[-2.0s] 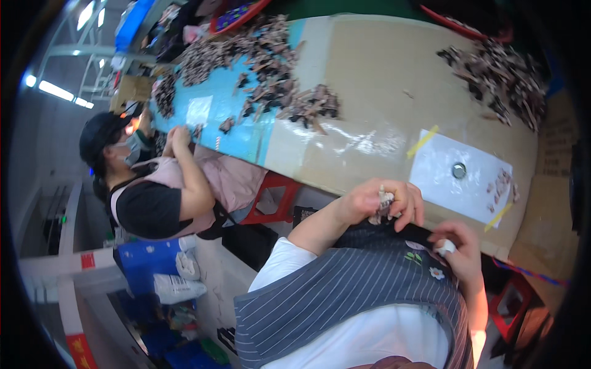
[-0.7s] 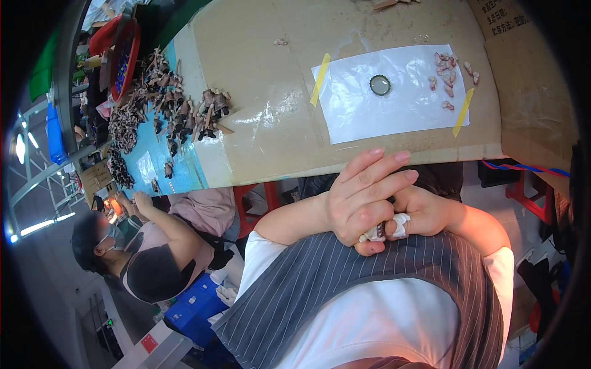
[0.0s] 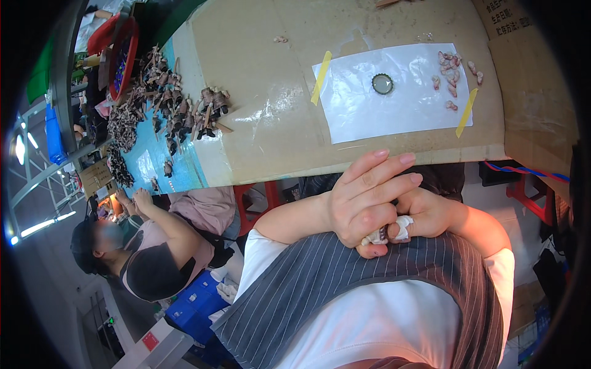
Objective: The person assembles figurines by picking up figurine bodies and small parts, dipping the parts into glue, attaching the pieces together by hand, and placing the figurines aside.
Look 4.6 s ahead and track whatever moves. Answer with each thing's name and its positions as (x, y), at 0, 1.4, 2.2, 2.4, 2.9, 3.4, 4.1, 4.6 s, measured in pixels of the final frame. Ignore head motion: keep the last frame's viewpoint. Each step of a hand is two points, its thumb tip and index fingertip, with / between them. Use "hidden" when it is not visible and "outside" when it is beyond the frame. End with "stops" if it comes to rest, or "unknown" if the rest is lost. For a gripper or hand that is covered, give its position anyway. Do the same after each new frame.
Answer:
brown-robed figurine body: (379, 235) (379, 235) (378, 225) (373, 226) (371, 210) (382, 120) (289, 103) (281, 111)
left hand: (385, 252)/(387, 208) (385, 251)/(390, 206) (376, 247)/(383, 204) (373, 247)/(381, 205) (373, 234)/(383, 187) (380, 135)/(390, 108) (296, 107)/(294, 103) (285, 122)/(289, 104)
right hand: (383, 236)/(367, 237) (382, 234)/(372, 237) (379, 231)/(360, 226) (376, 226)/(366, 231) (373, 215)/(358, 209) (404, 155)/(388, 125) (467, 115)/(462, 96) (471, 113)/(473, 97)

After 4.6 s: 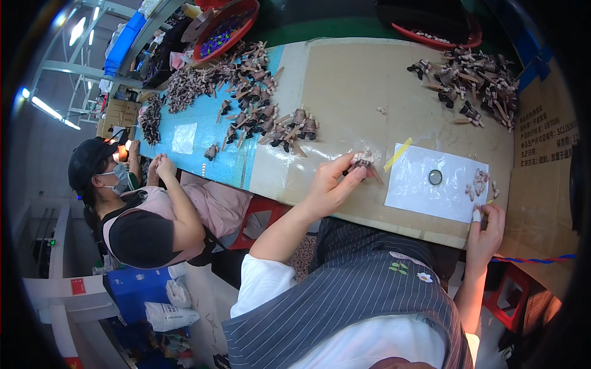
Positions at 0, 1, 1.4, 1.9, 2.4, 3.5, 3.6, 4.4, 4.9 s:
brown-robed figurine body: (362, 162) (419, 235) (412, 229) (405, 256) (408, 265) (407, 269) stops
left hand: (363, 172)/(369, 160) (411, 232)/(423, 207) (409, 234)/(416, 220) (399, 269)/(413, 247) (401, 271)/(412, 259) (399, 276)/(407, 264) stops
right hand: (480, 216)/(486, 205) (423, 236)/(418, 219) (430, 248)/(434, 233) (407, 269)/(418, 261) (411, 271)/(412, 275) stops

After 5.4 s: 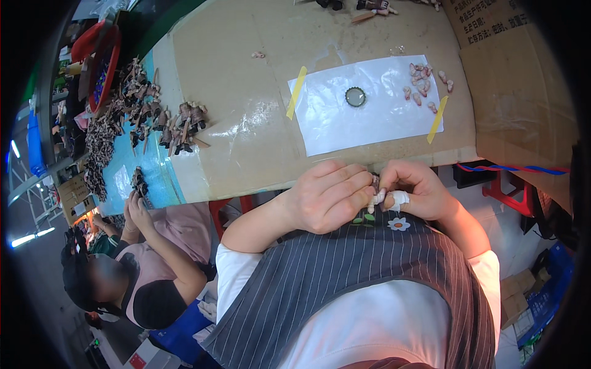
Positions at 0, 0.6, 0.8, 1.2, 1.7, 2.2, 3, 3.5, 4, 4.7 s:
brown-robed figurine body: (374, 192) (316, 165) (304, 153) (206, 107) (177, 106) stops
brown-robed figurine body: outside outside outside outside outside (262, 1) (326, 147) (310, 138) (315, 146) (320, 139)
left hand: (361, 199)/(364, 188) (315, 169)/(314, 164) (304, 162)/(302, 155) (216, 107)/(202, 96) outside (273, 4)/outside (319, 160)/(311, 119) (313, 147)/(289, 117) (303, 153)/(295, 123) (317, 151)/(312, 126)
right hand: (382, 203)/(385, 196) (449, 118)/(444, 99) (450, 127)/(444, 103) (444, 126)/(441, 112) (445, 132)/(438, 108) (446, 136)/(439, 116) (397, 112)/(378, 97) (402, 113)/(381, 96) (393, 113)/(376, 99) (398, 112)/(381, 98)

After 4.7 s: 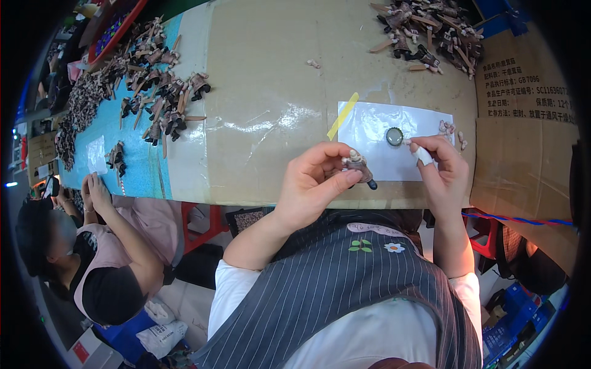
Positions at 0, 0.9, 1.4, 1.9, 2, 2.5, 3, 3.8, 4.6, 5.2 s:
brown-robed figurine body: (358, 168) (382, 182) (394, 192) (392, 202) (391, 204) (391, 207) (387, 208) (376, 186) (213, 98) (213, 98)
brown-robed figurine body: (400, 45) (400, 45) (400, 45) (400, 45) (400, 45) (400, 45) (400, 45) (400, 45) (400, 45) (385, 57)
small pink figurine part: (408, 142) (395, 178) (400, 189) (398, 201) (398, 203) (399, 206) (396, 208) (386, 187) hidden hidden
left hand: (353, 178)/(354, 153) (371, 188)/(378, 169) (382, 195)/(396, 179) (383, 203)/(395, 190) (382, 205)/(395, 192) (384, 205)/(396, 197) (382, 206)/(392, 201) (366, 189)/(377, 180) (353, 68)/(341, 48) (392, 63)/(381, 50)
right hand: (423, 158)/(414, 143) (409, 189)/(403, 177) (414, 210)/(410, 184) (408, 216)/(408, 196) (406, 216)/(408, 198) (406, 217)/(410, 201) (402, 221)/(407, 205) (426, 185)/(434, 164) (440, 164)/(441, 150) (439, 165)/(442, 157)

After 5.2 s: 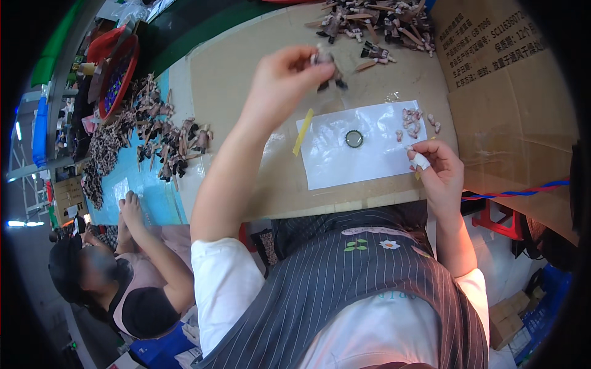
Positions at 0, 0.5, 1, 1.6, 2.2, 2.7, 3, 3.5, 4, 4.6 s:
brown-robed figurine body: (326, 68) (317, 177) (325, 177) (357, 184) (360, 190) (368, 201) (367, 202) (364, 199) (364, 194) (338, 184)
small pink figurine part: (409, 149) (364, 138) (367, 139) (364, 177) (366, 186) (373, 200) (371, 200) (369, 197) (368, 195) (342, 174)
left hand: (331, 72)/(324, 62) (315, 182)/(316, 163) (323, 182)/(320, 162) (352, 191)/(351, 171) (352, 195)/(357, 176) (359, 206)/(364, 189) (357, 206)/(363, 189) (356, 199)/(361, 186) (355, 194)/(357, 188) (325, 183)/(328, 161)
right hand: (414, 155)/(415, 145) (385, 154)/(373, 140) (387, 155)/(375, 141) (380, 184)/(370, 173) (386, 206)/(369, 178) (389, 218)/(377, 193) (387, 219)/(375, 194) (386, 212)/(373, 189) (385, 211)/(375, 187) (379, 185)/(373, 177)

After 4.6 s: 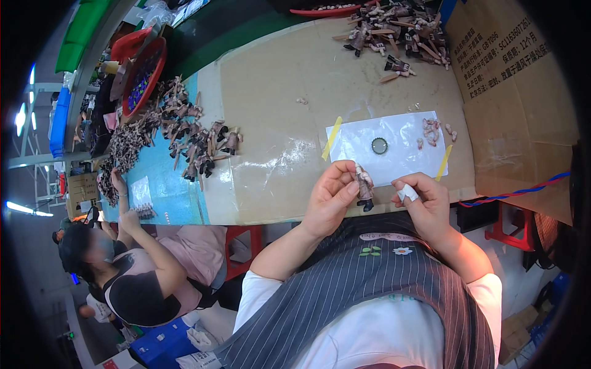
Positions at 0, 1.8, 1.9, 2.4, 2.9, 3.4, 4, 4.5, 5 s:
brown-robed figurine body: (364, 187) (234, 148) stops
brown-robed figurine body: (398, 66) (353, 173) (353, 173) (372, 177) (381, 183) (386, 193) (386, 204) (390, 208) (383, 204)
small pink figurine part: hidden (384, 147) (384, 147) (385, 164) (387, 178) (392, 191) (391, 202) (395, 206) (388, 203)
left hand: (352, 187)/(354, 166) (344, 173)/(346, 158) (344, 173)/(345, 157) (364, 181)/(366, 163) (373, 188)/(376, 173) (377, 197)/(385, 180) (380, 206)/(385, 192) (383, 210)/(390, 196) (377, 205)/(381, 192)
right hand: (401, 190)/(395, 182) (400, 160)/(390, 148) (399, 160)/(390, 148) (398, 174)/(390, 162) (405, 188)/(394, 174) (408, 208)/(398, 183) (404, 211)/(399, 194) (406, 215)/(403, 199) (402, 215)/(396, 195)

